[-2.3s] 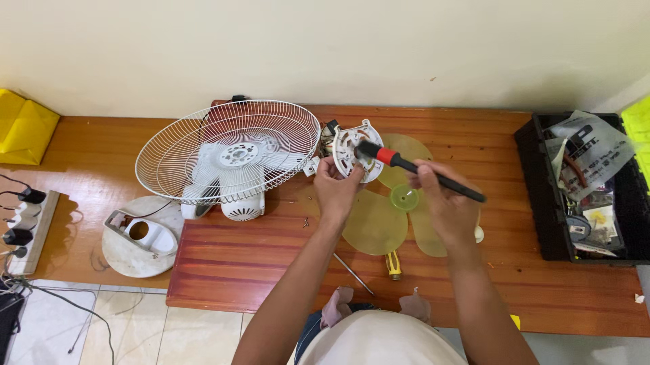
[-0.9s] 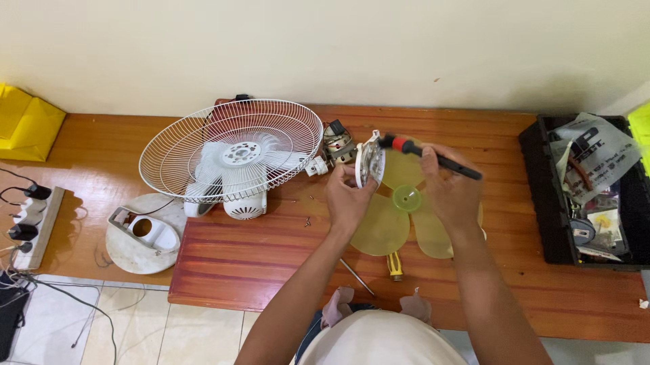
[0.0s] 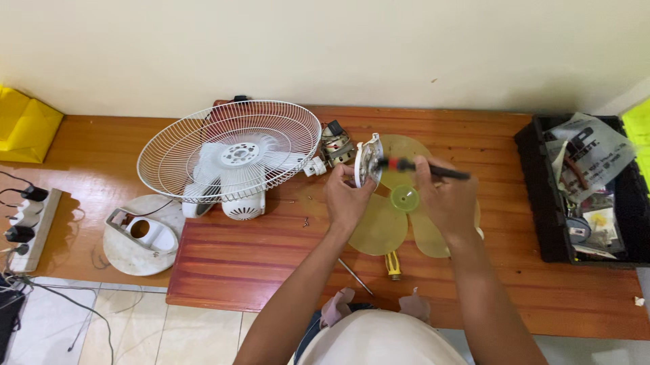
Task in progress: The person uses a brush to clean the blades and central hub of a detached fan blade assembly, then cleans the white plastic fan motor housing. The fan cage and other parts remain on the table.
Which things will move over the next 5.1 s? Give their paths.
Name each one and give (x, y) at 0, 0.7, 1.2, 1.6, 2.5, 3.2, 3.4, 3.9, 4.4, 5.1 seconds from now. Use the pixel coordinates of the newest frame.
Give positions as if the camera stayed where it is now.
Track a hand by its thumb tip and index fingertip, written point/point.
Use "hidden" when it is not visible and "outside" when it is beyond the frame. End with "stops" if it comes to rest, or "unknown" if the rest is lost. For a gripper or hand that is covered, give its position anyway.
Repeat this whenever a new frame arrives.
black brush with red collar: (421, 168) (423, 168) (431, 167) (424, 172) (429, 180) (428, 180) (426, 185) (428, 170) (413, 182) (420, 183)
left hand: (374, 177)/(359, 177) (375, 178)/(359, 178) (375, 178)/(360, 179) (374, 176)/(359, 175) (369, 172)/(355, 171) (370, 176)/(357, 174) (371, 175)/(357, 174) (372, 174)/(358, 171) (358, 167)/(346, 171) (360, 172)/(350, 166)
right hand: (418, 161)/(418, 163) (417, 162)/(417, 162) (425, 159)/(424, 158) (422, 163)/(420, 163) (426, 166)/(419, 169) (423, 169)/(418, 171) (424, 169)/(417, 175) (422, 170)/(420, 173) (405, 177)/(404, 174) (413, 176)/(409, 175)

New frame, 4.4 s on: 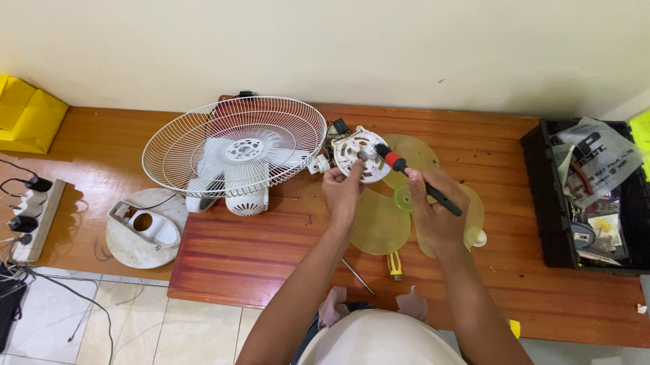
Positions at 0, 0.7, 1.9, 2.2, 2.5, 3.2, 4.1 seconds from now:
round white plastic motor cover: (362, 155) (367, 163) (369, 170) (370, 169) (362, 166) (364, 166) (358, 165)
left hand: (362, 163)/(350, 167) (364, 169)/(355, 162) (370, 175)/(362, 168) (369, 176)/(362, 169) (366, 172)/(360, 167) (367, 175)/(361, 169) (360, 172)/(348, 162)

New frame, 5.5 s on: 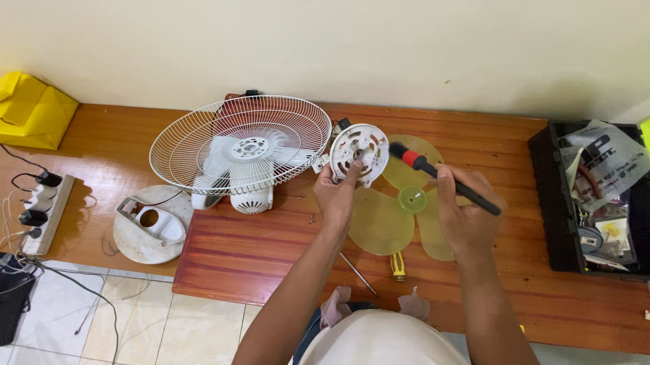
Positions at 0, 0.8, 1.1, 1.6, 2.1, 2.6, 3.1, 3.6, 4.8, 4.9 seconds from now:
round white plastic motor cover: (360, 154) (363, 158) (366, 158) (366, 158) (364, 159) (380, 169) (393, 169) (406, 147) (363, 132) (370, 134)
black brush with red collar: (445, 179) (428, 172) (429, 173) (441, 172) (441, 162) (437, 164) (438, 168) (451, 160) (443, 160) (459, 147)
left hand: (359, 163)/(351, 157) (369, 166)/(350, 154) (371, 167)/(353, 156) (372, 167)/(353, 156) (370, 170)/(352, 159) (375, 179)/(366, 157) (384, 190)/(392, 168) (377, 174)/(377, 166) (360, 162)/(354, 157) (364, 165)/(357, 159)
right hand: (439, 170)/(438, 166) (423, 169)/(424, 163) (425, 166)/(427, 163) (432, 163)/(426, 167) (437, 159)/(438, 152) (424, 165)/(425, 161) (414, 178)/(432, 161) (433, 167)/(441, 155) (452, 153)/(446, 154) (467, 145)/(461, 142)

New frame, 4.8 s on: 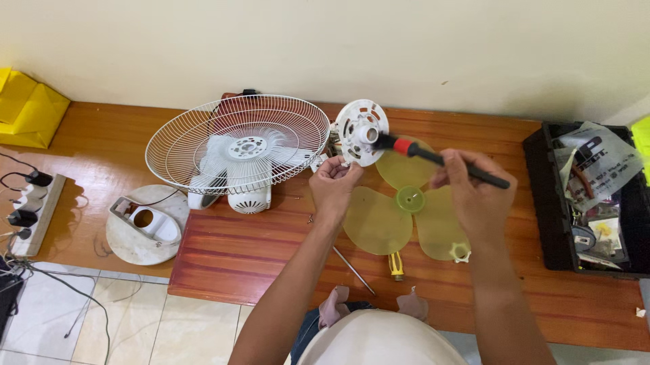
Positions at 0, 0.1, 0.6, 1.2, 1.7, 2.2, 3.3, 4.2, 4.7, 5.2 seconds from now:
round white plastic motor cover: (362, 133) (368, 135) (370, 138) (370, 139) (358, 133) (353, 128) (332, 129) (318, 129) (319, 128) (325, 133)
black brush with red collar: (442, 161) (457, 148) (444, 153) (436, 147) (433, 155) (438, 162) (374, 146) (398, 161) (365, 140) (362, 129)
left hand: (359, 163)/(353, 158) (362, 166)/(355, 160) (365, 169)/(359, 162) (364, 169)/(357, 164) (356, 165)/(350, 159) (350, 160)/(345, 156) (329, 154)/(325, 144) (323, 166)/(320, 154) (321, 170)/(324, 159) (322, 177)/(324, 166)
right hand: (451, 154)/(444, 155) (466, 146)/(459, 143) (451, 148)/(448, 149) (445, 144)/(441, 143) (441, 151)/(436, 151) (449, 149)/(441, 155) (371, 148)/(375, 136) (389, 152)/(392, 153) (349, 133)/(361, 131) (346, 123)/(354, 122)

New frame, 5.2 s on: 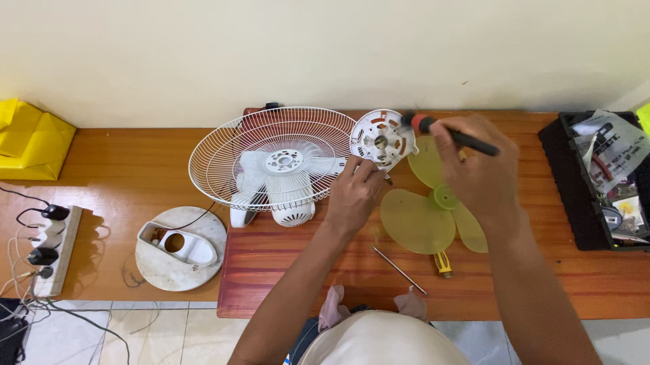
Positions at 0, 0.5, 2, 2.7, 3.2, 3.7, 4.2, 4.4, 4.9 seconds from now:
round white plastic motor cover: (382, 140) (387, 142) (380, 147) (373, 147) (377, 139) (379, 143) (375, 137) (368, 124) (361, 125)
black brush with red collar: (451, 135) (433, 139) (460, 161) (452, 160) (465, 166) (478, 172) (475, 141) (445, 125) (438, 132)
left hand: (380, 183)/(384, 172) (385, 185)/(383, 179) (372, 161)/(366, 158) (369, 166)/(359, 171) (380, 169)/(358, 147) (383, 170)/(363, 151) (378, 166)/(357, 147) (371, 147)/(352, 129) (365, 149)/(354, 133)
right hand: (435, 130)/(441, 129) (419, 134)/(424, 131) (457, 157)/(451, 155) (452, 153)/(448, 155) (469, 157)/(461, 158) (478, 160)/(469, 166) (482, 138)/(469, 136) (445, 119)/(440, 118) (445, 121)/(437, 124)

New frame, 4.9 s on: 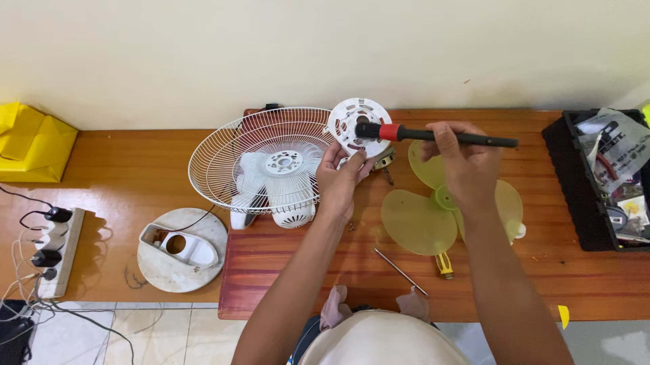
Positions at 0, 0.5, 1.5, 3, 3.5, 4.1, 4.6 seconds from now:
round white plastic motor cover: (360, 128) (357, 131) (343, 139) (342, 148) (375, 135) (389, 132) (393, 136)
black brush with red collar: (437, 136) (465, 142) (410, 156) (413, 184) (473, 150) (464, 139) (508, 124)
left hand: (364, 152)/(353, 136) (361, 159)/(348, 142) (347, 167)/(336, 153) (335, 173)/(325, 153) (370, 162)/(356, 144) (383, 157)/(374, 140) (386, 158)/(370, 139)
right hand: (444, 125)/(436, 127) (465, 138)/(458, 133) (419, 157)/(414, 142) (403, 180)/(408, 167) (452, 146)/(457, 135) (446, 131)/(445, 122) (489, 115)/(487, 107)

